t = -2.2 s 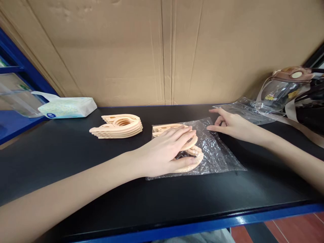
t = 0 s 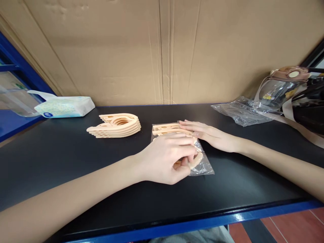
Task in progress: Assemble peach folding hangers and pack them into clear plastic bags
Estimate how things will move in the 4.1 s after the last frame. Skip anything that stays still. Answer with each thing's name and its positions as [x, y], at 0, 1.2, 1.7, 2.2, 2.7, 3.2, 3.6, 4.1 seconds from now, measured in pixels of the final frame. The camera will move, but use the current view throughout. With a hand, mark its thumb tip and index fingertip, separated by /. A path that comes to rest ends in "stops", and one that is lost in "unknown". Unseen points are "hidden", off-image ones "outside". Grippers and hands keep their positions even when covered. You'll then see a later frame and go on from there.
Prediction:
clear plastic bag with peach hangers: [181, 150] [183, 153] [182, 153] [179, 145] [167, 111] stops
empty clear plastic bag: [242, 112] [242, 112] [242, 112] [242, 112] [238, 115] [209, 159] [195, 170] [193, 168]
left hand: [187, 158]/[191, 167] [192, 175]/[197, 154] [187, 175]/[195, 156] [187, 162]/[194, 143] [177, 121]/[177, 115] [178, 138]/[181, 128] [158, 163]/[165, 145] [160, 185]/[164, 139]
right hand: [192, 133]/[177, 127] [190, 134]/[177, 129] [191, 132]/[177, 129] [192, 130]/[180, 118] [229, 116]/[232, 118] [208, 176]/[199, 171] [206, 139]/[198, 139] [205, 141]/[217, 145]

